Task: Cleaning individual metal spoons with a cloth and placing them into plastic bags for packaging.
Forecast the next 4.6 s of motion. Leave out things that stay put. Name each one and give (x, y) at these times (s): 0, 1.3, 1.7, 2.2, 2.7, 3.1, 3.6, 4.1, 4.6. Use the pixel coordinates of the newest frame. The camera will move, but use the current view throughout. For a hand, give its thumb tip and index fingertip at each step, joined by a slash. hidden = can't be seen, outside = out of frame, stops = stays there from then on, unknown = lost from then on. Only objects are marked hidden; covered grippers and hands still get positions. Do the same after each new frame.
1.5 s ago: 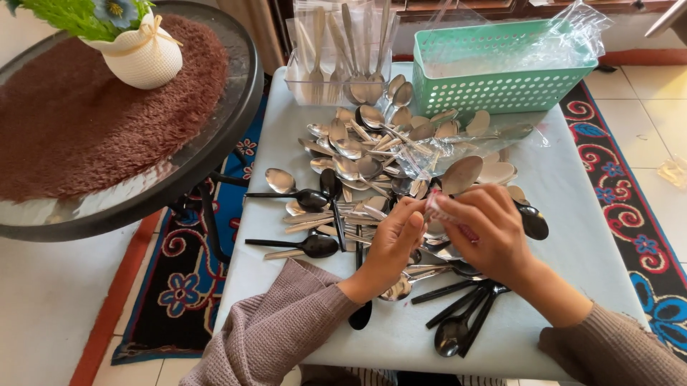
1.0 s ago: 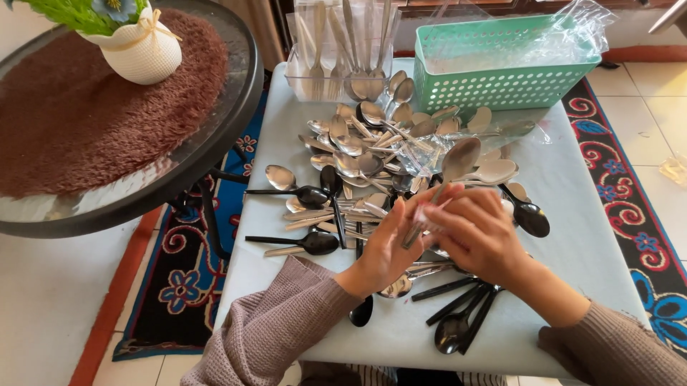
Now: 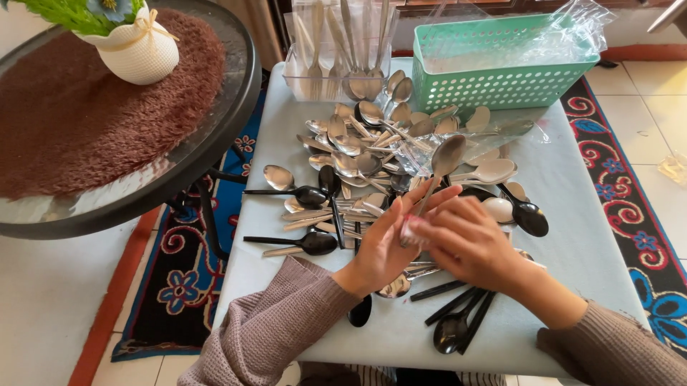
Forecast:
metal spoon: (434, 184) (433, 186) (430, 182) (430, 185) (431, 184) (437, 192) (439, 193) (437, 193) (441, 200)
small pink and white cloth: (412, 229) (424, 216) (410, 230) (409, 236) (410, 235) (438, 205) (454, 198) stops
left hand: (392, 201)/(438, 179) (392, 198)/(436, 177) (391, 198)/(435, 177) (390, 199)/(434, 177) (392, 199)/(435, 177) (423, 209)/(440, 189) (418, 214)/(436, 195) (416, 215)/(436, 196) (421, 217)/(441, 200)
right hand: (420, 237)/(407, 227) (434, 225)/(422, 213) (425, 234)/(413, 226) (419, 241)/(408, 233) (420, 237)/(409, 230) (446, 208)/(439, 196) (457, 196)/(451, 183) (452, 199)/(447, 186) (453, 201)/(448, 190)

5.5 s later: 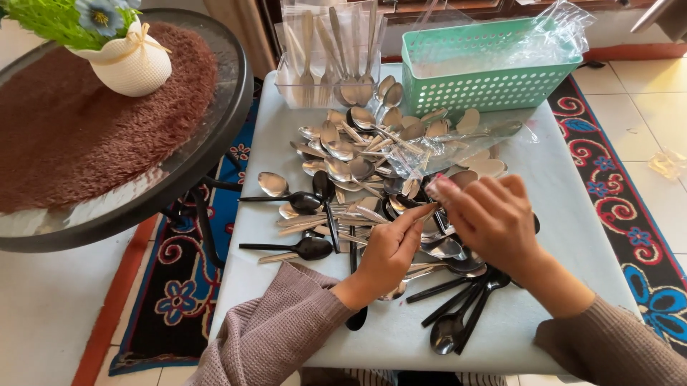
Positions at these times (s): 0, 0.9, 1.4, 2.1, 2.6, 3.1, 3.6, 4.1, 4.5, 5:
small pink and white cloth: (441, 192) (489, 178) (468, 181) (443, 200) (439, 206) (441, 205) (453, 197) (449, 200) (485, 180) (494, 175)
left hand: (418, 225)/(437, 208) (407, 212)/(413, 229) (413, 218)/(419, 230) (416, 220)/(422, 232) (418, 220)/(423, 232) stops
right hand: (451, 193)/(442, 184) (481, 176)/(482, 165) (468, 183)/(464, 172) (450, 202)/(443, 188) (439, 210)/(436, 198) (441, 206)/(439, 194) (450, 197)/(449, 185) (446, 203)/(445, 192) (472, 176)/(472, 166) (480, 171)/(482, 163)

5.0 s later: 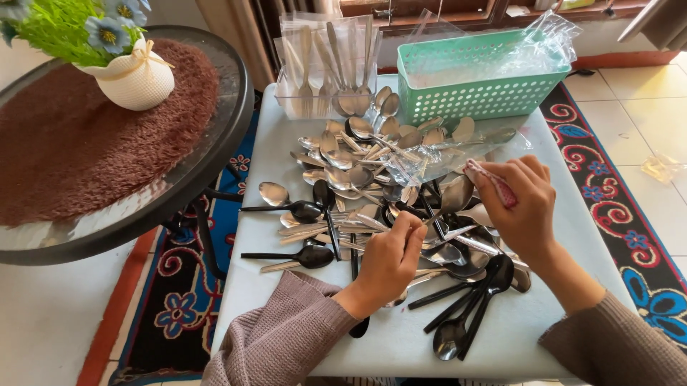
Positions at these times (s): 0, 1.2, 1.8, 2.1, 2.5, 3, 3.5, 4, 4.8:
metal spoon: (438, 213) (423, 207) (420, 204) (428, 212) (422, 207) stops
small pink and white cloth: (489, 181) (441, 201) (455, 198) (474, 197) (460, 186) (449, 201) (441, 207) stops
left hand: (420, 231)/(422, 237) (419, 228)/(425, 213) (408, 218)/(425, 209) (416, 220)/(424, 221) (413, 223)/(421, 218) (412, 226)/(427, 211) stops
right hand: (476, 177)/(477, 170) (447, 207)/(442, 192) (454, 199)/(455, 184) (461, 197)/(462, 182) (455, 191)/(451, 177) (451, 202)/(442, 187) (444, 208)/(438, 195) (440, 211)/(434, 198) (443, 206)/(438, 195)

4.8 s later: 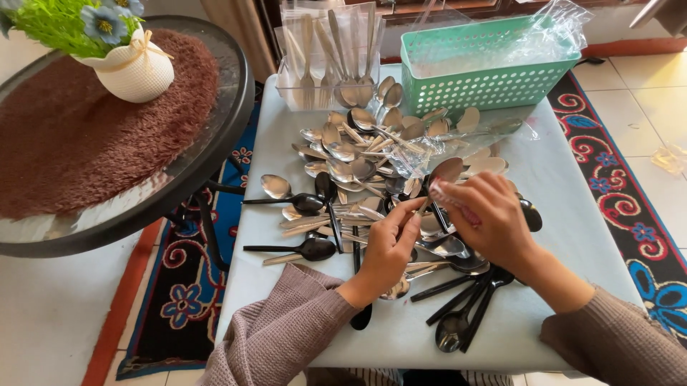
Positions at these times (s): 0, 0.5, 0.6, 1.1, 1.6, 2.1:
small pink and white cloth: (447, 197) (446, 199) (447, 197) (451, 195) (456, 192) (465, 182)
right hand: (447, 200)/(442, 188) (448, 201)/(441, 188) (447, 199)/(442, 187) (453, 196)/(447, 182) (458, 192)/(452, 179) (461, 184)/(460, 172)

